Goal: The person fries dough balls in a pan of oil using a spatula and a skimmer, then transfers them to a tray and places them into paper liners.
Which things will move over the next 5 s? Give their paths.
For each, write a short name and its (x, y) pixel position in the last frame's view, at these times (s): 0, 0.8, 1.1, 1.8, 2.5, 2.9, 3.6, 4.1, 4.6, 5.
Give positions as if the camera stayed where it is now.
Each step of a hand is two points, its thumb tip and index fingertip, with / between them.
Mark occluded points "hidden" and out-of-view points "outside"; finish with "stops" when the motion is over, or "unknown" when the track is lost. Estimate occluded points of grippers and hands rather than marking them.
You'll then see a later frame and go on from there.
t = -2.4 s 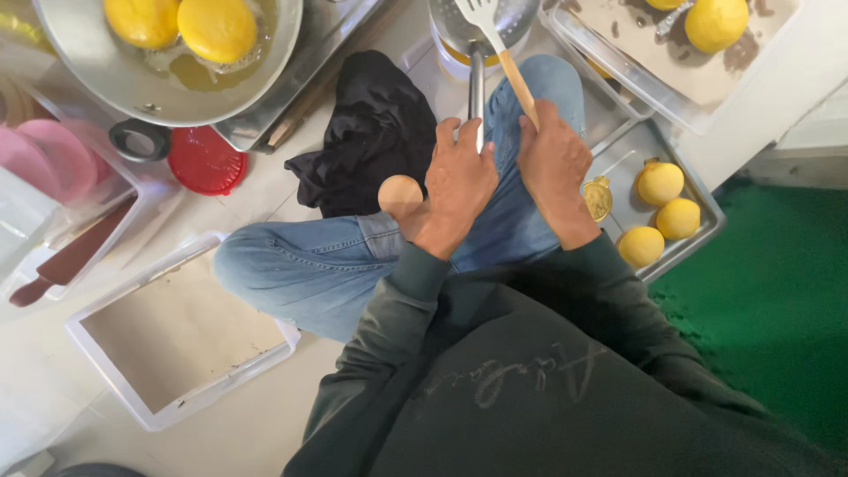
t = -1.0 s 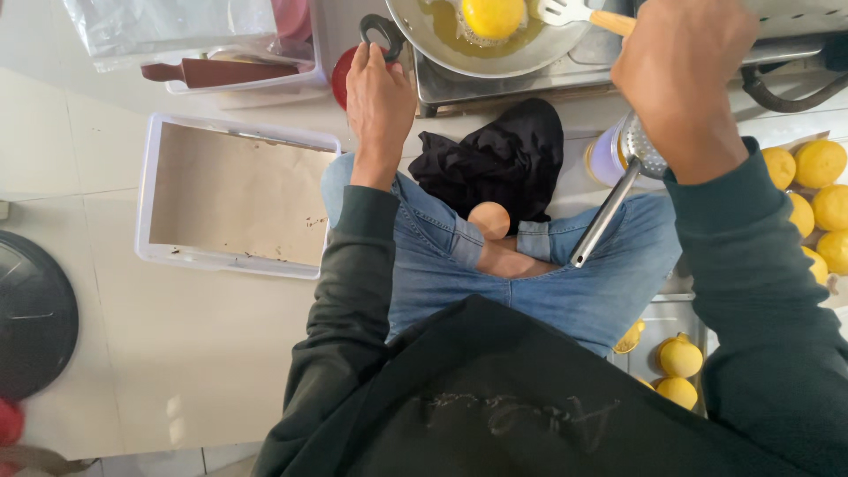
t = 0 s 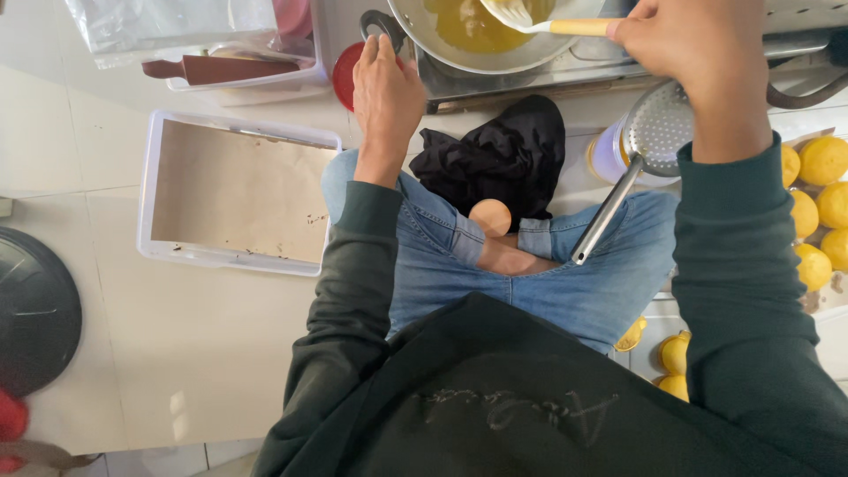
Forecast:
white slotted spatula with wooden handle: (559, 27) (519, 32) outside outside (604, 17) (573, 10) outside (576, 8) (501, 29) (531, 21)
yellow dough ball: (504, 5) (492, 2) (478, 11) (478, 11) (478, 11) (478, 11) (478, 11) (478, 11) (478, 12) (529, 7)
right hand: (613, 27)/(637, 49) (580, 32)/(602, 59) outside (624, 30)/(637, 29) (668, 5)/outside (628, 15)/(654, 25) (637, 4)/(651, 16) (640, 25)/(659, 48) (536, 49)/(561, 70) (575, 36)/(606, 53)

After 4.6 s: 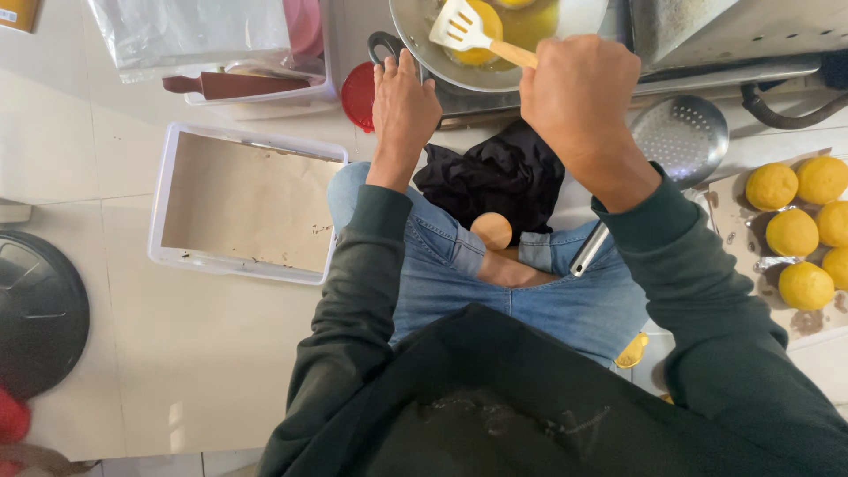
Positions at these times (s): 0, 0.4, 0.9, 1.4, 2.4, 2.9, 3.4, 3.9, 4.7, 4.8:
white slotted spatula with wooden handle: (501, 49) (530, 42) (510, 48) (513, 27) (589, 26) (624, 19) (601, 41) (593, 55) (594, 65) (593, 65)
yellow dough ball: (476, 32) (524, 29) (529, 17) (474, 33) stops
right hand: (534, 68)/(558, 87) (571, 57)/(601, 72) (539, 53)/(571, 63) (556, 34)/(580, 55) (631, 64)/(644, 71) (650, 71)/(658, 77) (635, 93)/(643, 106) (617, 116)/(625, 112) (610, 132)/(620, 127) (611, 133)/(619, 129)

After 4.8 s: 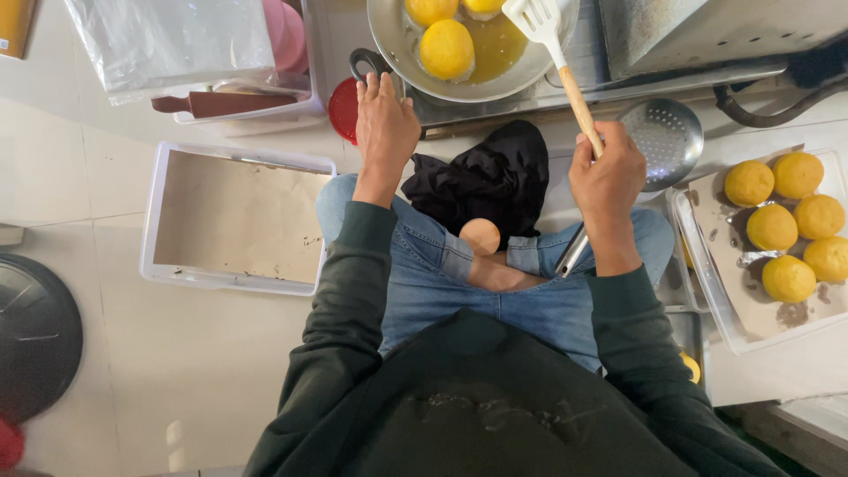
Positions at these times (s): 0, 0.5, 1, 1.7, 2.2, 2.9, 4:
white slotted spatula with wooden handle: (564, 74) (564, 76) (563, 75) (561, 76) (560, 78) (559, 79) (511, 72)
right hand: (586, 138)/(593, 134) (583, 139)/(590, 136) (582, 141)/(590, 140) (579, 141)/(587, 140) (578, 143)/(587, 141) (577, 145)/(587, 143) (535, 134)/(543, 133)

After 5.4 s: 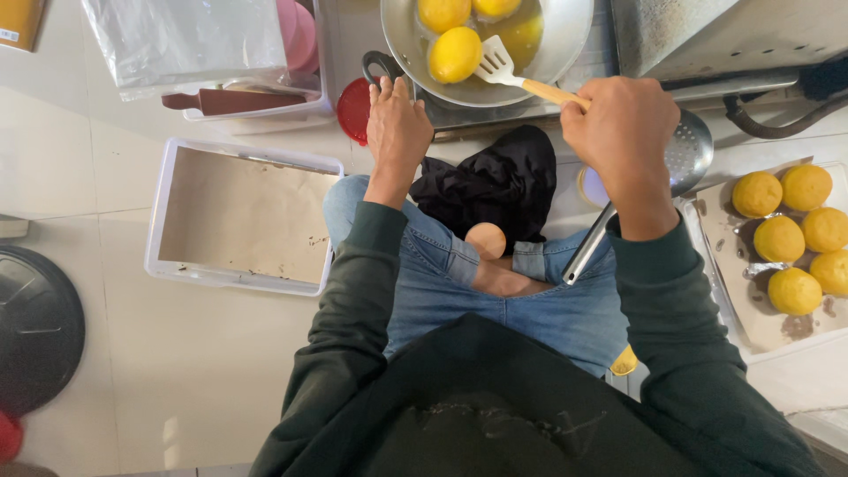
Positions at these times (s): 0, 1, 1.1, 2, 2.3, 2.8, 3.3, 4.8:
white slotted spatula with wooden handle: (533, 86) (554, 45) (541, 32) (509, 53) (538, 35) (487, 84) (495, 62) (601, 33)
yellow dough ball: (454, 54) (450, 47) (450, 47) (470, 61) (486, 63) (496, 44) (463, 21) (463, 21)
right hand: (584, 108)/(598, 132) (597, 94)/(600, 99) (586, 90)/(583, 74) (566, 86)/(545, 83) (582, 90)/(578, 73) (529, 98)/(535, 106) (536, 74)/(538, 81) (635, 81)/(643, 90)

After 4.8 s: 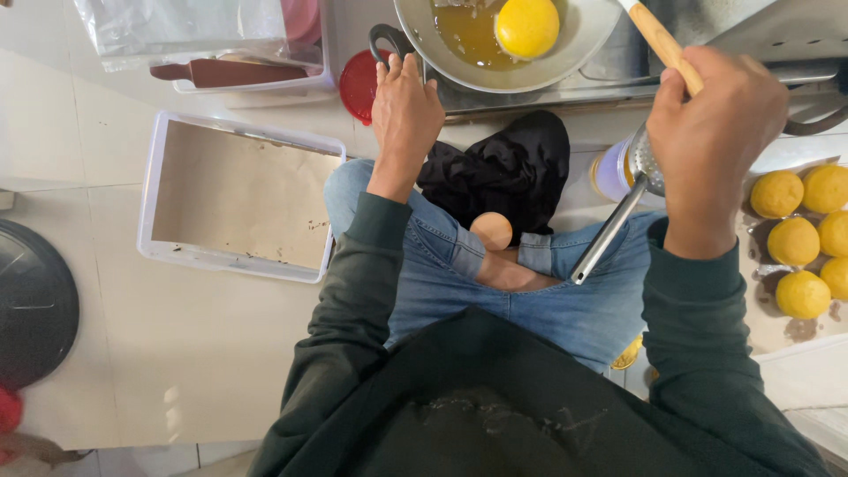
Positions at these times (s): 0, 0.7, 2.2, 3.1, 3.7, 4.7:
white slotted spatula with wooden handle: (643, 19) (610, 53) (582, 17) (610, 32) (585, 58) (579, 48)
right hand: (675, 76)/(683, 87) (657, 86)/(655, 89) (627, 36)/(634, 44) (656, 62)/(665, 53) (629, 90)/(634, 99) (624, 82)/(621, 76)

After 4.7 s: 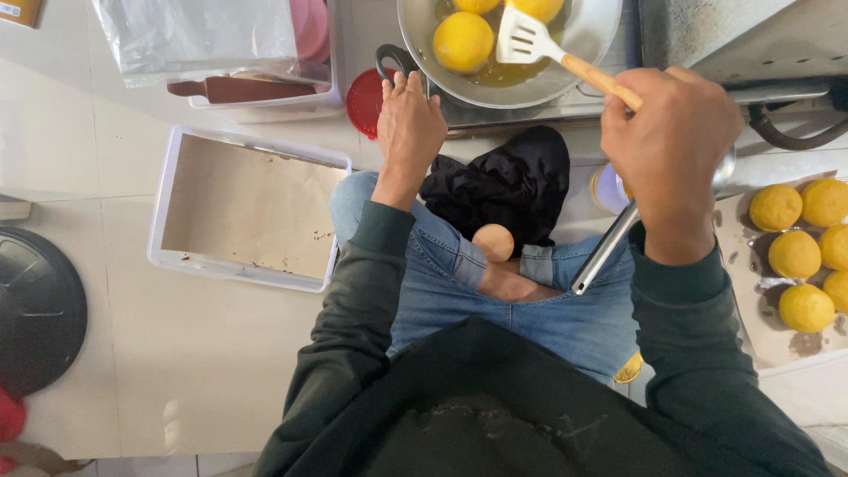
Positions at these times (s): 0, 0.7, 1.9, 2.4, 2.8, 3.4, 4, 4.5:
white slotted spatula with wooden handle: (575, 65) (563, 49) (554, 49) (514, 37) (555, 43) (509, 60) (516, 38) (522, 55)
yellow dough ball: (462, 42) (462, 42) (462, 42) (468, 45) (504, 56) (521, 53) stops
right hand: (619, 96)/(616, 91) (606, 86)/(598, 73) (613, 73)/(617, 74) (552, 63)/(573, 95) (602, 73)/(608, 78) (551, 66)/(558, 78) (563, 52)/(573, 60) (572, 68)/(579, 74)

